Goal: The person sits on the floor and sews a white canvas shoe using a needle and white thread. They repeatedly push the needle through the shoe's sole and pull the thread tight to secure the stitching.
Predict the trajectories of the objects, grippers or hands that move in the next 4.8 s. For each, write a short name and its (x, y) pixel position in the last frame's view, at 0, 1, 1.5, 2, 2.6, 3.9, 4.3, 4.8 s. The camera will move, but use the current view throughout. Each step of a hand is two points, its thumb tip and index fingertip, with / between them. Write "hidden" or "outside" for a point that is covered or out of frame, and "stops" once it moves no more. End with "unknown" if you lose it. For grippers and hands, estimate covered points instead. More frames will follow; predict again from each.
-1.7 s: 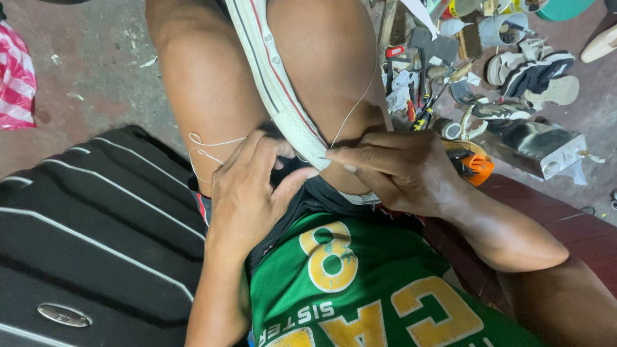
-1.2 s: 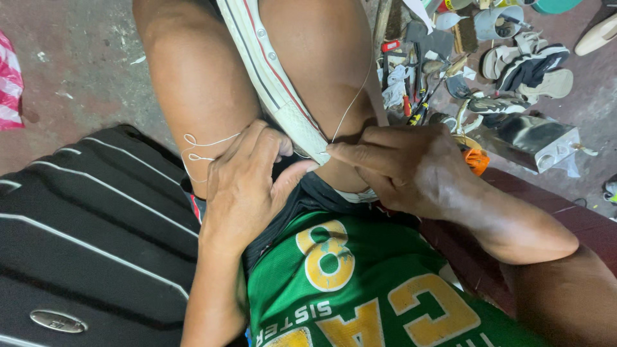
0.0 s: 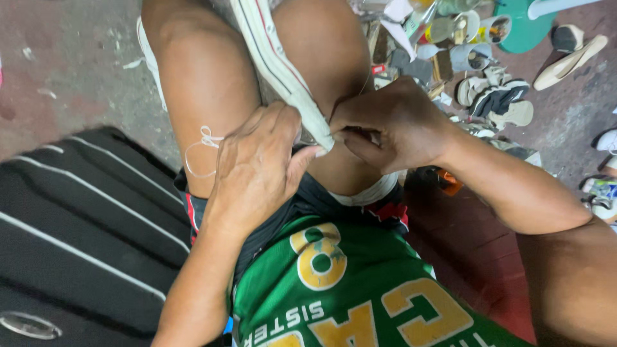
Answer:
white canvas shoe: (271, 58) (278, 57) (286, 59) (282, 64) (282, 62) (281, 45) (284, 51) (288, 59)
wooden-handled stitching awl: (349, 133) (359, 121) (364, 129) hidden hidden hidden (387, 138) (353, 155)
white thread: (207, 143) (300, 149) (320, 142) (317, 148) (344, 128) (331, 129) (340, 142) (335, 156)
left hand: (320, 152)/(296, 124) (253, 149)/(261, 149) (305, 140)/(305, 135) (305, 144)/(293, 139) (320, 146)/(296, 130) (324, 140)/(318, 132) (292, 144)/(283, 132) (343, 164)/(326, 96)
right hand: (342, 135)/(340, 131) (348, 129)/(353, 126) (344, 133)/(351, 128) (345, 144)/(352, 132) (344, 142)/(389, 122) (341, 181)/(350, 146) (356, 153)/(358, 146) (339, 168)/(339, 155)

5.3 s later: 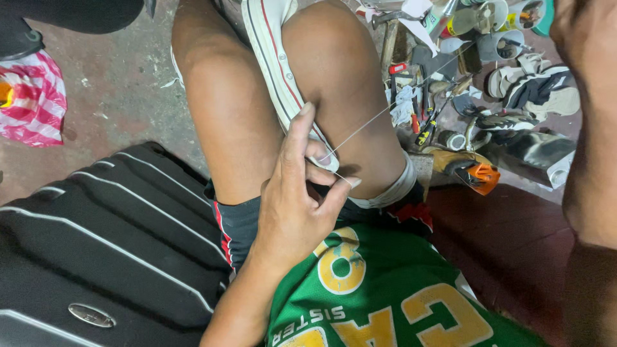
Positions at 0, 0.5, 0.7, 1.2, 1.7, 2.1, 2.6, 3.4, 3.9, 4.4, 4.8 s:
white canvas shoe: (279, 77) (279, 78) (282, 87) (286, 79) (285, 79) (283, 77) (288, 80) (279, 89) (288, 85) (282, 85) (283, 86)
wooden-handled stitching awl: hidden hidden hidden (377, 133) (368, 133) (361, 139) (358, 144) (345, 139) (336, 136) (324, 137) (325, 145)
white thread: (352, 137) (331, 136) (336, 132) (344, 149) (332, 147) (312, 159) (300, 159) (334, 152) (333, 155) (307, 157) (309, 160)
left hand: (349, 185)/(302, 108) (334, 179)/(290, 113) (267, 175)/(255, 143) (322, 162)/(309, 150) (313, 158)/(303, 153) (277, 175)/(270, 182) (271, 164)/(241, 193) (309, 168)/(293, 161) (308, 166)/(295, 154) (304, 160)/(295, 157) (301, 158)/(281, 180)
right hand: (534, 13)/outside (348, 174)/(327, 142) (317, 197)/(315, 143) (342, 168)/(340, 123) (337, 166)/(331, 121) (329, 165)/(325, 125) (324, 162)/(319, 130) (363, 194)/(352, 114) (321, 179)/(313, 118) (319, 172)/(310, 119) (316, 171)/(308, 119)

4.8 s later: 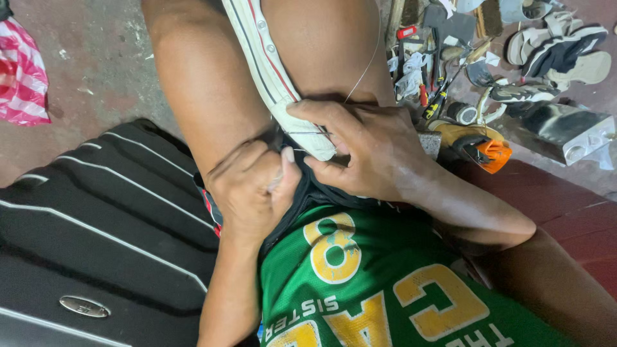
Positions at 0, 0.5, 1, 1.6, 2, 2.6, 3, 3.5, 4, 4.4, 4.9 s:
white canvas shoe: (266, 67) (271, 70) (268, 69) (270, 72) (268, 69) (273, 63) (260, 62) (285, 67) (291, 55) (283, 53) (287, 49)
wooden-handled stitching awl: (316, 133) (318, 135) (347, 129) (398, 108) (387, 117) (374, 89) (326, 115) (348, 115) (343, 116) hidden hidden
white thread: (299, 149) (271, 139) (326, 136) (302, 160) (299, 153) (304, 152) (309, 93) (266, 171) (382, 46) (380, 129) (402, 102)
left hand: (291, 148)/(269, 173) (246, 127)/(236, 140) (305, 158)/(275, 147) (284, 174)/(262, 173) (308, 164)/(283, 150) (330, 155)/(281, 158) (322, 157)/(286, 130) (166, 147)/(161, 168) (333, 161)/(297, 133) (343, 159)/(298, 137) (343, 156)/(298, 138)
right hand: (308, 161)/(296, 106) (310, 156)/(296, 108) (325, 173)/(323, 101) (386, 110)/(381, 127) (383, 98)/(380, 120) (348, 101)/(359, 115) (296, 139)/(288, 80) (316, 128)/(335, 83) (315, 137)/(323, 85) (484, 53)/(475, 62) (374, 154)/(357, 137)

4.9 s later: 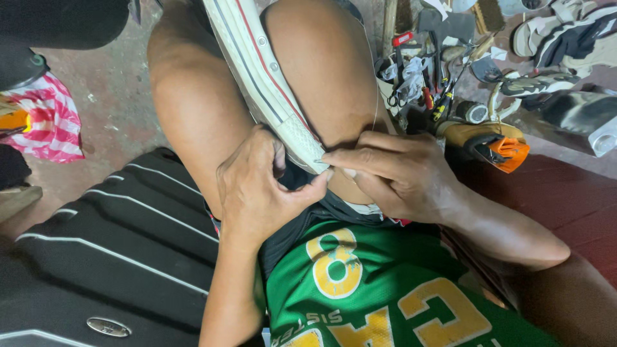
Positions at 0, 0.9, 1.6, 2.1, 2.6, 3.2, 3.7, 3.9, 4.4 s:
white canvas shoe: (258, 79) (248, 77) (249, 79) (257, 84) (256, 92) (270, 92) (270, 88) (257, 94) (256, 94)
wooden-handled stitching awl: hidden hidden hidden hidden hidden hidden (366, 147) (356, 158) hidden
white thread: (374, 116) (328, 180) (330, 176) (330, 176) (304, 168) (315, 161) (252, 210) (286, 168) (301, 165)
left hand: (325, 170)/(278, 159) (314, 164)/(271, 152) (311, 168)/(273, 150) (310, 167)/(277, 141) (270, 162)/(238, 165) (266, 163)/(241, 124) (180, 232)/(206, 235) (246, 172)/(259, 168) (288, 165)/(282, 162)
right hand: (353, 167)/(331, 154) (354, 164)/(321, 147) (344, 146)/(329, 144) (331, 147)/(323, 148) (334, 149)/(337, 145) (351, 149)/(358, 153) (343, 153)/(346, 152) (329, 160)/(329, 155) (325, 159)/(321, 152)

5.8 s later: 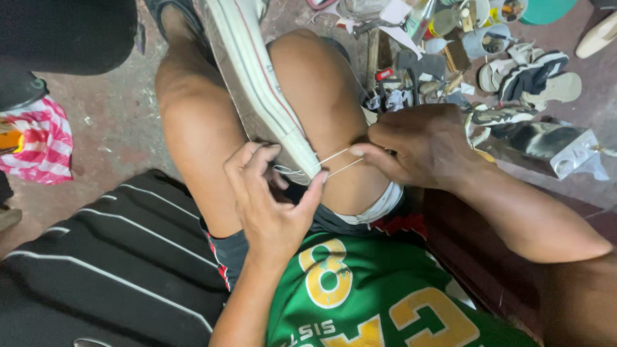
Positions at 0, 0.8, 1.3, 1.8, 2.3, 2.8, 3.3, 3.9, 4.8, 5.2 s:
white canvas shoe: (256, 85) (259, 91) (258, 92) (263, 95) (263, 92) (269, 106) (264, 93) (260, 99) stops
wooden-handled stitching awl: hidden hidden (445, 157) (425, 142) hidden hidden hidden (349, 152) (348, 153) (345, 154)
white thread: (335, 157) (341, 197) (366, 178) (357, 175) (324, 133) (347, 134) (339, 190) (313, 167) (301, 166) (289, 174)
left hand: (323, 176)/(275, 148) (306, 183)/(301, 174) (326, 188)/(328, 140) (327, 191)/(336, 156) (337, 197)/(323, 143) (338, 206)/(306, 124) (337, 195)/(293, 114) (294, 182)/(276, 172) (282, 184)/(269, 179) (253, 195)/(257, 189)
right hand: (355, 151)/(388, 147) (376, 212)/(392, 203) (418, 191)/(429, 196) (391, 176)/(405, 173) (330, 195)/(334, 178) (455, 75)/(450, 77) (348, 176)/(333, 149) (316, 185)/(312, 141) (315, 180)/(310, 138) (311, 177)/(308, 136)

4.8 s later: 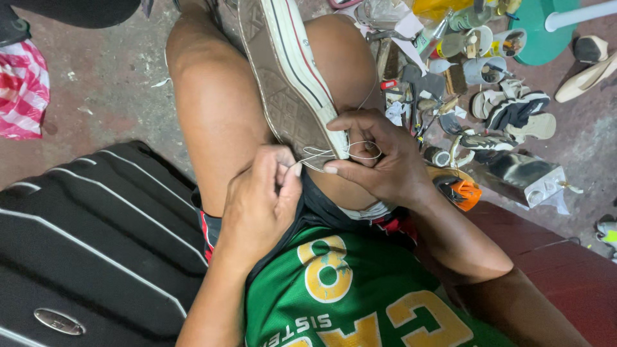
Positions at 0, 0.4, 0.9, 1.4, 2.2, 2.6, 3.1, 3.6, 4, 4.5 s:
white canvas shoe: (291, 82) (293, 80) (298, 74) (291, 78) (299, 75) (300, 76) (303, 77) stops
wooden-handled stitching awl: (369, 147) (367, 148) (356, 151) (361, 152) (367, 144) (365, 145) (359, 148) (366, 140) (413, 136) (392, 133)
white thread: (323, 152) (317, 156) (257, 159) (314, 148) (353, 149) (327, 159) (386, 100) (320, 157) (368, 150) (359, 102)
left hand: (300, 167)/(288, 160) (278, 171)/(280, 166) (171, 154)/(155, 197) (304, 167)/(285, 132) (324, 161)/(314, 147) (328, 159)/(318, 152) (335, 163)/(307, 178) (279, 158)/(277, 177) (333, 167)/(307, 163) (321, 172)/(295, 167)
right hand: (330, 169)/(335, 126) (328, 166)/(335, 122) (320, 163)/(332, 125) (328, 182)/(338, 107) (329, 179)/(341, 108) (332, 179)/(341, 111) (330, 168)/(340, 111) (330, 166)/(346, 103) (386, 140)/(392, 145) (388, 128)/(374, 138)

